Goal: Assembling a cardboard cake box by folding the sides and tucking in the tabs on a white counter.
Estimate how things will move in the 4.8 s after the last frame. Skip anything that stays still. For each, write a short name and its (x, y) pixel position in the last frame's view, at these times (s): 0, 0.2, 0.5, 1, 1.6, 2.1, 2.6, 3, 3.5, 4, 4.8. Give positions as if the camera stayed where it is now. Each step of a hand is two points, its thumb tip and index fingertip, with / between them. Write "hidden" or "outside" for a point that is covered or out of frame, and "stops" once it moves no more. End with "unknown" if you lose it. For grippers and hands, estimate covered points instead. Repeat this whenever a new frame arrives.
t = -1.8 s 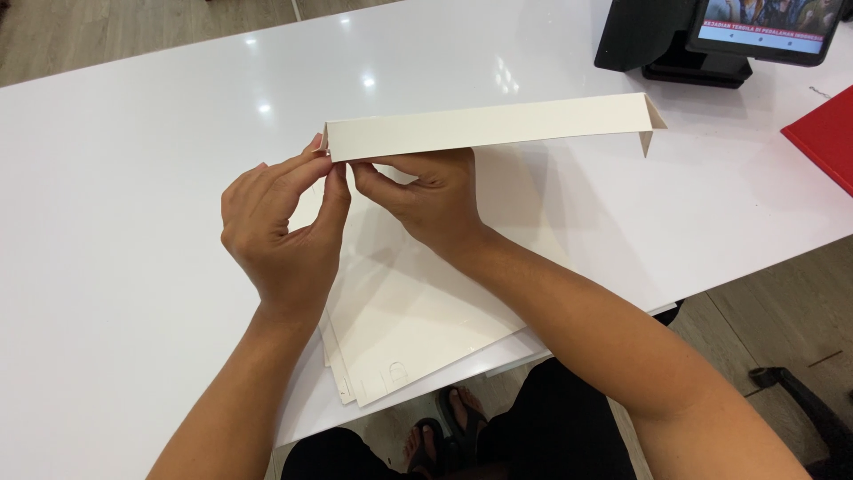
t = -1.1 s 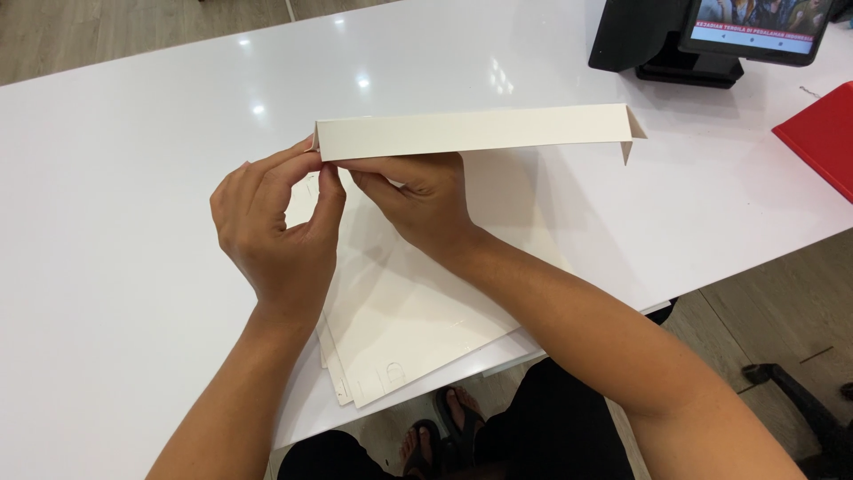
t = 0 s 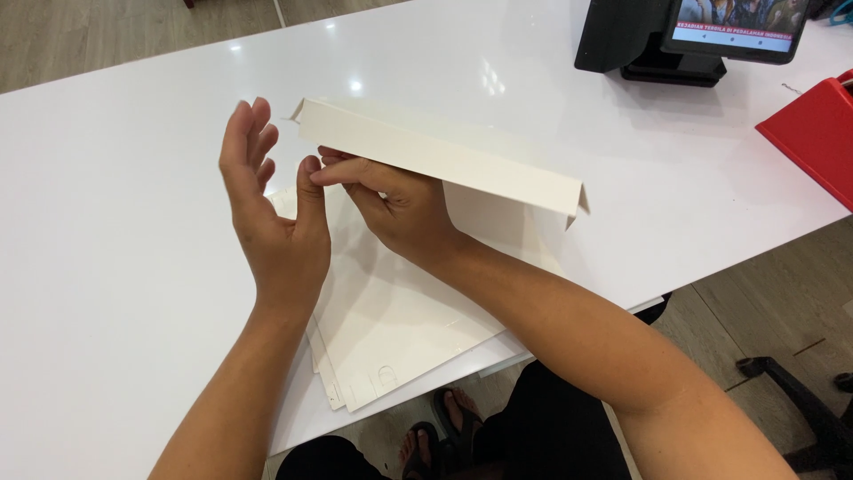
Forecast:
white cardboard cake box tray: (437, 156) (452, 147) (453, 135) (458, 130) (458, 129) (454, 121) (449, 122) (456, 123) (451, 109) (442, 105) (430, 124)
left hand: (309, 161)/(242, 110) (313, 162)/(289, 119) (317, 162)/(278, 140) (320, 164)/(305, 153) (321, 159)/(315, 164) (308, 161)/(312, 175) (306, 159)/(304, 173) (308, 160)/(307, 174) (297, 161)/(309, 170) (313, 160)/(307, 155) (288, 154)/(286, 158)
right hand: (338, 172)/(311, 172) (335, 173)/(316, 184) (331, 164)/(318, 152) (336, 162)/(328, 151) (338, 166)/(332, 160) (329, 166)/(325, 161) (333, 163)/(323, 160) (333, 166)/(333, 162) (340, 163)/(324, 161) (338, 158)/(330, 156) (328, 178)/(311, 157)

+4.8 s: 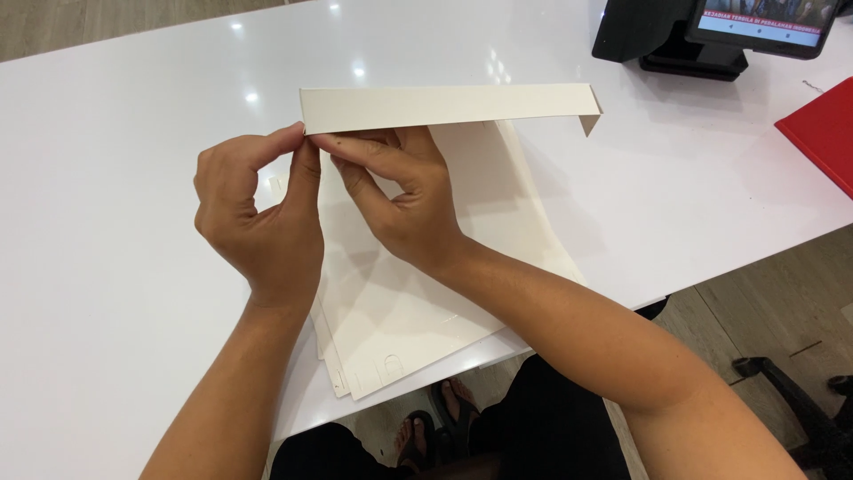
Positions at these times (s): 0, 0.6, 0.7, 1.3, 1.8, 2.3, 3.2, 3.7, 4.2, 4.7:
white cardboard cake box tray: (450, 107) (435, 52) (418, 44) (311, 61) (341, 71) (377, 110) (440, 48) (418, 21) (464, 44) (423, 94)
left hand: (299, 134)/(299, 137) (334, 147)/(349, 117) (328, 151)/(338, 120) (326, 146)/(307, 97) (334, 151)/(302, 101) (323, 157)/(323, 128) (277, 134)/(254, 122) (274, 133)/(276, 133) (312, 131)/(328, 146) (329, 158)/(329, 189)
right hand: (341, 160)/(324, 137) (348, 130)/(387, 120) (366, 109)/(410, 110) (365, 125)/(383, 84) (359, 141)/(369, 138) (360, 155)/(354, 129) (299, 126)/(304, 111) (306, 112)/(279, 137) (331, 125)/(313, 138) (337, 156)/(333, 161)

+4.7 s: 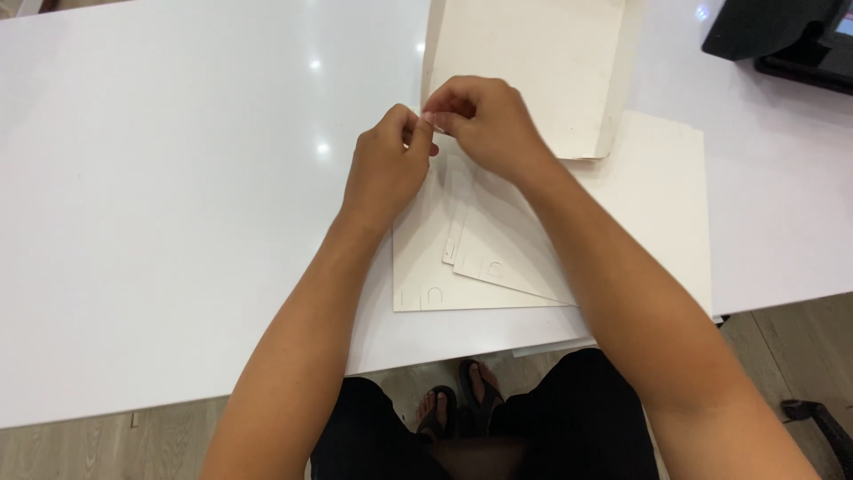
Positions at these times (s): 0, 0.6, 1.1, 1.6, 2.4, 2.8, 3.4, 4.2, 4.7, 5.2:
white cardboard cake box tray: (530, 64) (511, 93) (506, 90) (500, 89) (495, 77) (475, 75) (420, 61) (415, 63) (346, 77) (308, 52)
left hand: (427, 119)/(421, 149) (434, 163)/(429, 166) (430, 165)/(433, 170) (440, 176)/(430, 173) (426, 168)/(426, 161) (424, 157)/(419, 156) (359, 131)/(367, 141) (340, 76)/(323, 54) (227, 88)/(186, 51) (165, 71)/(88, 18)
right hand: (431, 118)/(428, 123) (446, 155)/(443, 127) (453, 156)/(444, 127) (449, 161)/(436, 145) (457, 160)/(435, 138) (444, 161)/(427, 145) (503, 103)/(498, 106) (498, 97)/(488, 94) (508, 90)/(464, 96) (530, 13)/outside

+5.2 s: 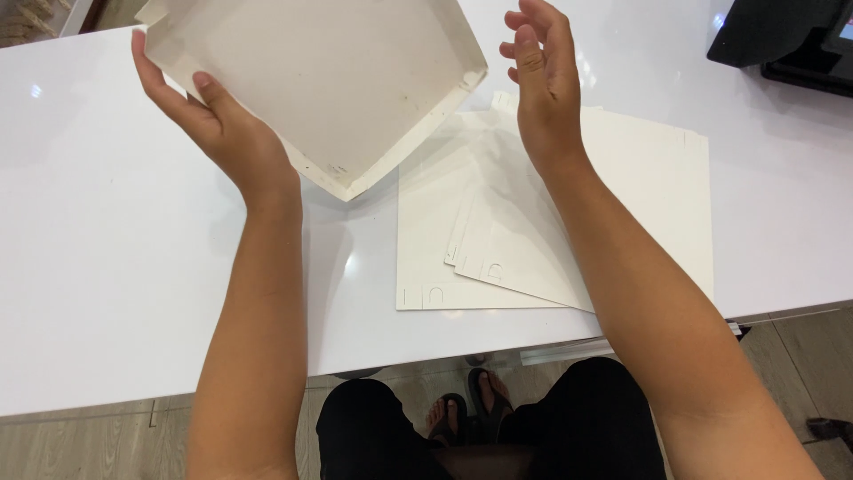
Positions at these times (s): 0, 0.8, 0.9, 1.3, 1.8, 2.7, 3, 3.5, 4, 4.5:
white cardboard cake box tray: (327, 69) (326, 73) (355, 55) (361, 46) (368, 35) (362, 82) (378, 56) (356, 64) stops
left hand: (199, 87)/(137, 41) (174, 71)/(150, 42) (220, 54)/(218, 18) (272, 78)/(265, 46) (262, 71)/(256, 36) (326, 104)/(259, 19) (404, 106)/(401, 121) (407, 112)/(413, 118) (412, 112)/(416, 117) (407, 109)/(409, 112)
right hand: (528, 32)/(519, 4) (478, 82)/(446, 85) (525, 49)/(504, 62) (520, 54)/(484, 67) (527, 37)/outside (426, 120)/(424, 84) (437, 101)/(448, 73) (420, 111)/(421, 94) (450, 96)/(440, 93) (433, 97)/(429, 98)

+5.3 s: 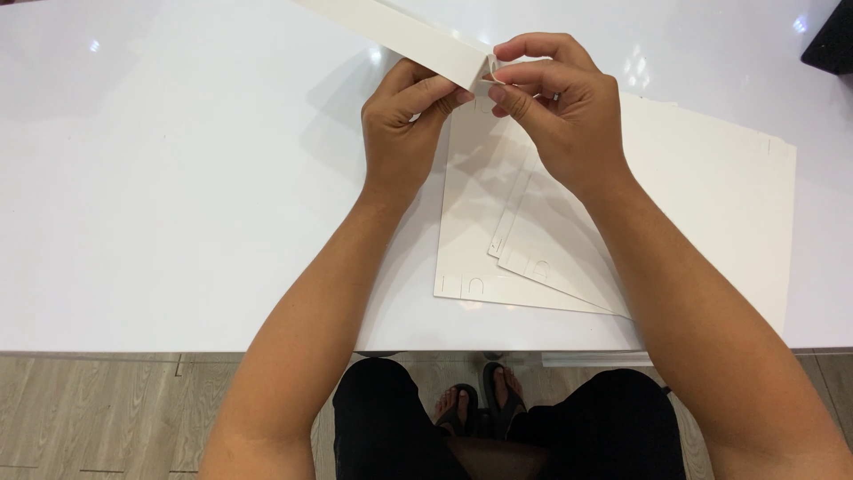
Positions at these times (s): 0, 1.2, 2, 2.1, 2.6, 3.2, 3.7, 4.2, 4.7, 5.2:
white cardboard cake box tray: (413, 37) (439, 35) (392, 44) (381, 46) (391, 45) (374, 41) (355, 46) (365, 41) (437, 34) (502, 30)
left hand: (464, 93)/(469, 88) (475, 93)/(475, 92) (478, 102)/(474, 88) (476, 98)/(472, 84) (480, 100)/(479, 94) (476, 88)/(480, 79) (472, 89)/(468, 83) (472, 98)/(470, 94) (468, 88)/(472, 87) (471, 79)/(468, 64)
right hand: (493, 88)/(490, 84) (496, 90)/(504, 91) (502, 87)/(504, 80) (502, 85)/(502, 76) (500, 87)/(501, 79) (501, 80)/(506, 76) (503, 81)/(504, 78) (501, 93)/(500, 91) (493, 90)/(502, 87) (479, 95)/(495, 108)

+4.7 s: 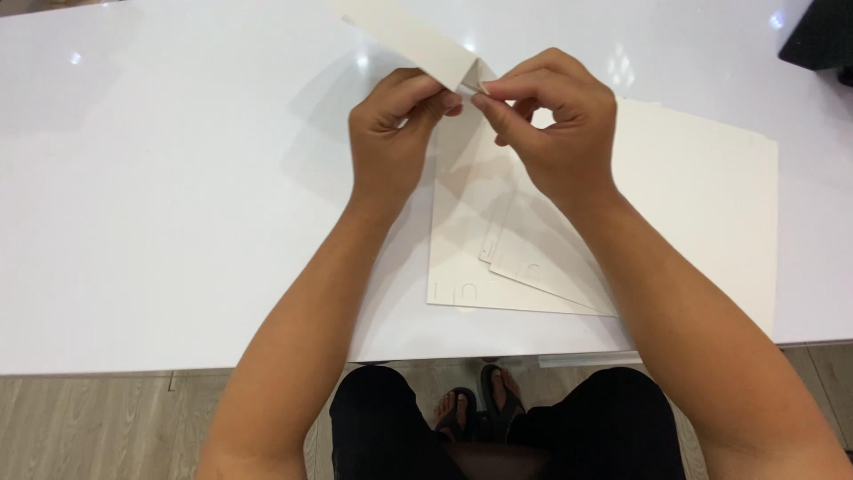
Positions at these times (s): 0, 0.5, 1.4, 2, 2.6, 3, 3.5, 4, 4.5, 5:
white cardboard cake box tray: (420, 43) (484, 38) (419, 39) (392, 41) (446, 39) (455, 42) (447, 41) (444, 40) (434, 26) (405, 36)
left hand: (452, 96)/(456, 95) (455, 87)/(451, 72) (462, 95)/(467, 88) (466, 96)/(468, 99) (472, 100)/(472, 100) (465, 100)/(468, 105) (461, 101)/(458, 110) (466, 96)/(464, 101) (452, 90)/(462, 86) (473, 95)/(471, 100)
right hand: (477, 97)/(486, 95) (463, 102)/(480, 115) (497, 83)/(501, 87) (485, 92)/(498, 91) (491, 89)/(509, 110) (493, 100)/(510, 122) (487, 104)/(501, 109) (487, 91)/(505, 101) (484, 93)/(490, 91) (485, 86)/(494, 88)

